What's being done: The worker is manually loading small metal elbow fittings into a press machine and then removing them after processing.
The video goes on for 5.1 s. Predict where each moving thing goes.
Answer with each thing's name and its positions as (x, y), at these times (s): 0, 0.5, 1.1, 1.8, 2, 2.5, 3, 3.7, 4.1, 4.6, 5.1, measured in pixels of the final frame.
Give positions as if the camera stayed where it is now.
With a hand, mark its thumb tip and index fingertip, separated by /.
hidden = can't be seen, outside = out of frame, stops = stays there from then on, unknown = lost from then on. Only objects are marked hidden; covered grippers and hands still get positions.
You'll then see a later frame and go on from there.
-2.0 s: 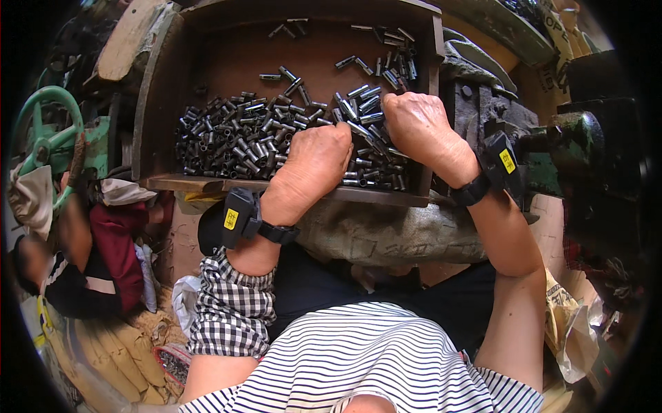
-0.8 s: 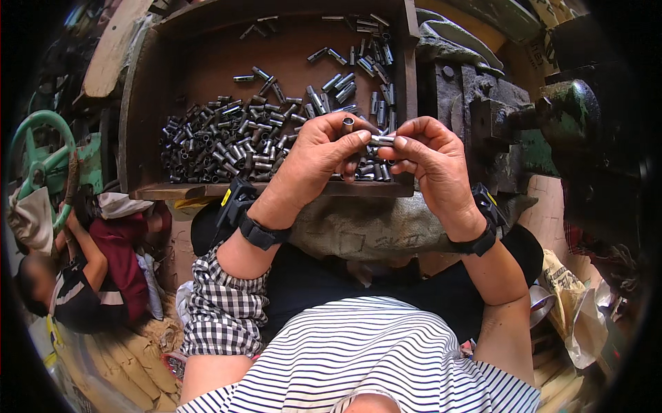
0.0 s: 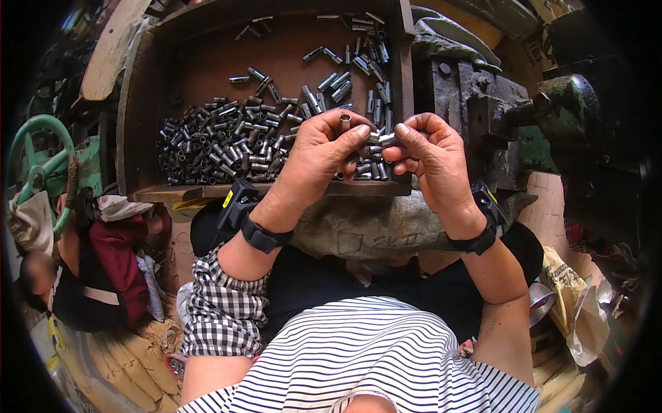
short dark metal sleeve: (344, 122) (341, 119) (342, 126) (335, 122) (350, 136) hidden hidden hidden hidden hidden hidden
shiny metal tube fitting: (387, 138) (381, 135) (380, 137) (376, 133) (375, 140) (380, 171) hidden hidden hidden hidden hidden
short dark metal sleeve: hidden hidden hidden hidden hidden hidden hidden hidden (319, 123) (335, 122) (332, 121)
short dark metal sleeve: hidden hidden hidden hidden hidden hidden hidden hidden (330, 125) (352, 117) (350, 115)
shiny metal tube fitting: hidden hidden hidden hidden hidden hidden hidden hidden (385, 114) (397, 127) (384, 129)
left hand: (365, 129)/(369, 127) (362, 125)/(367, 124) (364, 128)/(367, 128) (358, 126)/(365, 123) (369, 135)/(367, 124) (379, 174)/(390, 139) (320, 117)/(330, 105) (311, 141)/(302, 132) (350, 131)/(346, 129) (365, 130)/(368, 122) (363, 127)/(365, 123)
right hand: (405, 127)/(405, 126) (402, 134)/(406, 123) (396, 142)/(402, 126) (395, 136)/(394, 130) (398, 134)/(396, 134) (397, 160)/(398, 161) (375, 103)/(378, 97) (371, 96)/(367, 90) (378, 130)/(388, 127) (409, 122)/(398, 113) (409, 119)/(401, 127)

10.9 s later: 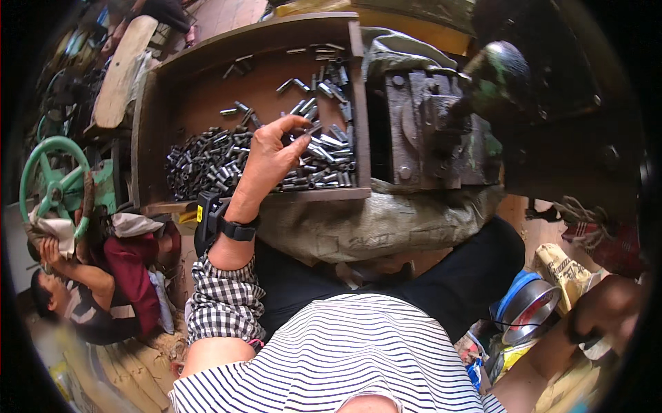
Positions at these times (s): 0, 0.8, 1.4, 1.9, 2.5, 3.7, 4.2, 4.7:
shiny metal tube fitting: hidden hidden (325, 141) (341, 132) (343, 129) (343, 178) hidden hidden
left hand: (306, 137)/(306, 126) (308, 151)/(297, 147) (303, 129)/(294, 128) (322, 130)/(314, 120) (321, 127)/(329, 124) (347, 187)/(350, 161) (303, 133)/(303, 119) (322, 135)/(322, 130)

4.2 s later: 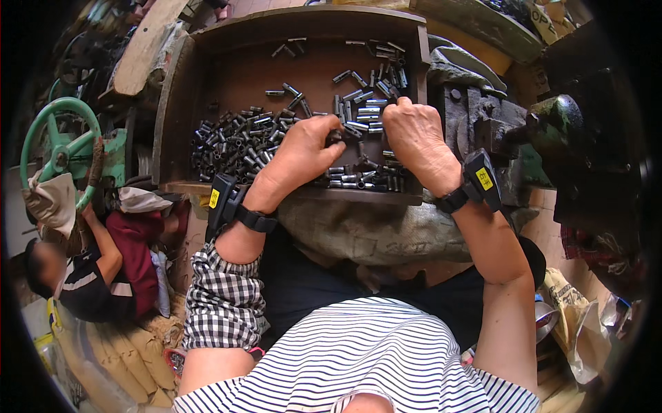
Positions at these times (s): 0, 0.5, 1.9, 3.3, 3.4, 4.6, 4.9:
shiny metal tube fitting: hidden hidden hidden hidden (401, 130) (402, 185) (401, 190)
left hand: (337, 145)/(341, 129) (359, 153)/(360, 146) (389, 198)/(390, 176) (380, 144)/(378, 129) (382, 148)/(377, 133) (387, 177)/(390, 176) (382, 178)/(387, 181)
right hand: (400, 123)/(399, 121) (398, 123)/(409, 118) (410, 183)/(411, 181) (400, 107)/(402, 101) (402, 125)/(410, 118) (425, 177)/(422, 179) (421, 187)/(419, 187)

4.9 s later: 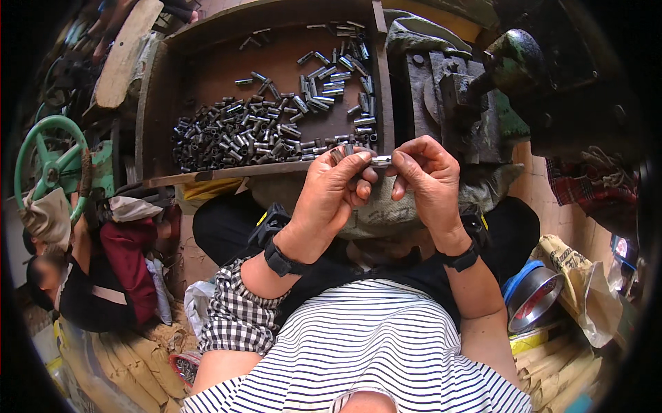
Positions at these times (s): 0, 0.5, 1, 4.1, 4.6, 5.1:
shiny metal tube fitting: (381, 161) (402, 163) (444, 182) hidden hidden hidden
left hand: (361, 152)/(365, 155) (392, 159)/(391, 163) (437, 176)/(435, 171) (447, 100)/(443, 100) (433, 96)/(437, 91) (444, 101)/(442, 97)
right hand: (399, 155)/(399, 156) (412, 163)/(411, 170) (459, 175)/(455, 182) (616, 223)/(633, 210) unknown

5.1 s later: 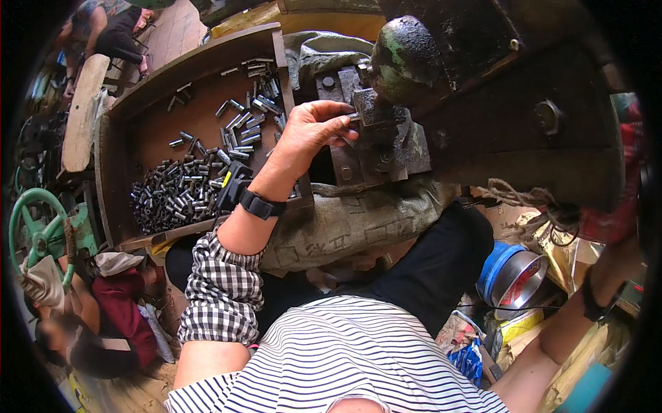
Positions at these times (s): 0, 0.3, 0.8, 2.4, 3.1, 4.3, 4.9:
shiny metal tube fitting: hidden hidden hidden (288, 161) (299, 164) (290, 165) (292, 198)
press handwheel with red plaid cloth: (619, 191) (614, 216) (515, 186) stops
left hand: (349, 117)/(350, 111) (353, 115)/(351, 110) (238, 168)/(235, 157) (248, 157)/(241, 151) (272, 170)/(265, 168) (272, 163)/(278, 159) (284, 203)/(293, 185)

